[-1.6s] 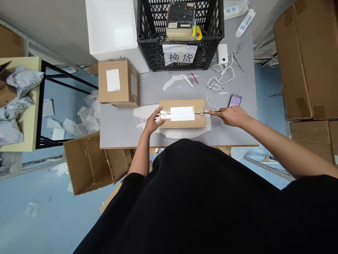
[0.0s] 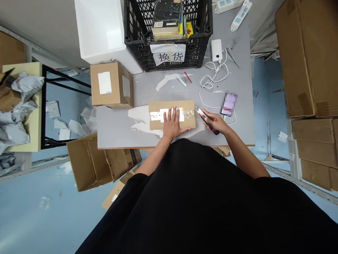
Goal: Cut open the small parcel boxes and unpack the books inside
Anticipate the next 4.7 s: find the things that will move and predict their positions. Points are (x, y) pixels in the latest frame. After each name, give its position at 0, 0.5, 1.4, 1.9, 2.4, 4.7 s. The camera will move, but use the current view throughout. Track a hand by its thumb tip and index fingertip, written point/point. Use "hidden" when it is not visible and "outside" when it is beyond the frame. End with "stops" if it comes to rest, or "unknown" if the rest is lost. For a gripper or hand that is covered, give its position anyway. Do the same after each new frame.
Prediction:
red and black utility knife: (207, 121) (208, 128) (206, 131) (201, 127) hidden (196, 133)
right hand: (204, 119)/(202, 109) (204, 126)/(201, 116) (202, 131)/(208, 123) (201, 130)/(203, 128) (198, 122)/(195, 117) (189, 107)/(189, 111)

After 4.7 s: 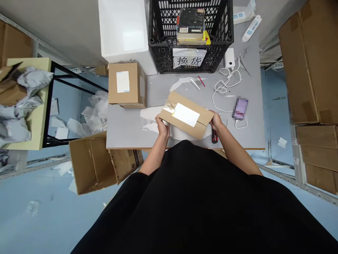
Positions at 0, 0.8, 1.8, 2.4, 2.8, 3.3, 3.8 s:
red and black utility knife: (214, 134) (214, 132) (216, 126) (217, 127) (218, 127) (218, 130) (217, 139)
right hand: (208, 109)/(207, 113) (214, 121)/(215, 120) (214, 124)/(212, 119) (215, 126)/(215, 117) (215, 128)/(215, 119) (215, 131)/(215, 121) (215, 138)/(214, 128)

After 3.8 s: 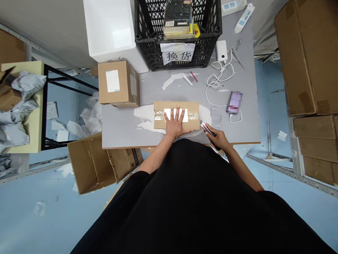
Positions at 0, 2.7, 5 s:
left hand: (193, 130)/(184, 109) (160, 119)/(161, 127) unknown
right hand: (206, 134)/(206, 124) (197, 114)/(194, 119) unknown

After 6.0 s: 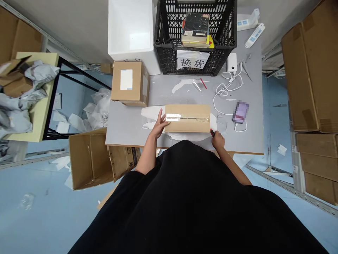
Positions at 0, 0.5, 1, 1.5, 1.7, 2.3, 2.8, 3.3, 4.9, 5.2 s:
red and black utility knife: (214, 135) (215, 119) (181, 115) (179, 115) (181, 115) (210, 115) (222, 116) (226, 118) (221, 127) (221, 132)
right hand: (214, 138)/(215, 134) (215, 125)/(216, 115) (184, 119)/(173, 116) (181, 119)/(172, 116) (183, 118)/(174, 116) (212, 118)/(200, 116) (225, 121)/(211, 115) (230, 122)/(224, 115) (220, 128)/(218, 119) (220, 131)/(217, 123)

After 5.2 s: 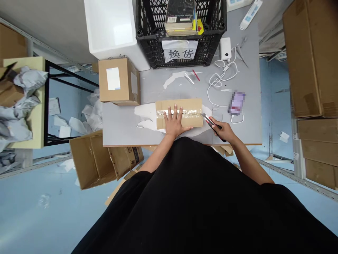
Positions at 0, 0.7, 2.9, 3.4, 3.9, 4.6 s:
red and black utility knife: (213, 126) (217, 132) hidden (208, 131) stops
left hand: (193, 127)/(182, 107) (193, 127)/(183, 108) (163, 113)/(167, 110) (160, 90)/(168, 94) (152, 106)/(156, 107) (155, 121)/(157, 116)
right hand: (212, 125)/(210, 117) (215, 128)/(216, 122) (187, 111)/(185, 111) (196, 130)/(187, 133) (202, 122)/(197, 120) (203, 109)/(200, 108)

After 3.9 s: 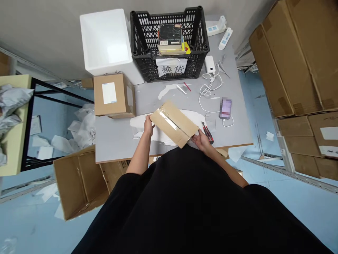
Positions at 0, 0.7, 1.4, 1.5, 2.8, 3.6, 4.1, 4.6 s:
red and black utility knife: (208, 133) (208, 133) (207, 129) (208, 128) (213, 123) (212, 134) (206, 133) (211, 143)
left hand: (150, 116)/(153, 117) (154, 130)/(155, 126) (190, 127)/(187, 115) (190, 127)/(187, 115) (194, 127)/(189, 114) (194, 127)/(189, 113) (181, 130)/(175, 120) (175, 133)/(169, 121)
right hand: (198, 128)/(193, 126) (198, 116)/(194, 115) (202, 126)/(203, 126) (203, 125)/(203, 124) (206, 122)/(202, 115) (208, 132)/(204, 125) (206, 135)/(206, 133) (197, 124)/(195, 120)

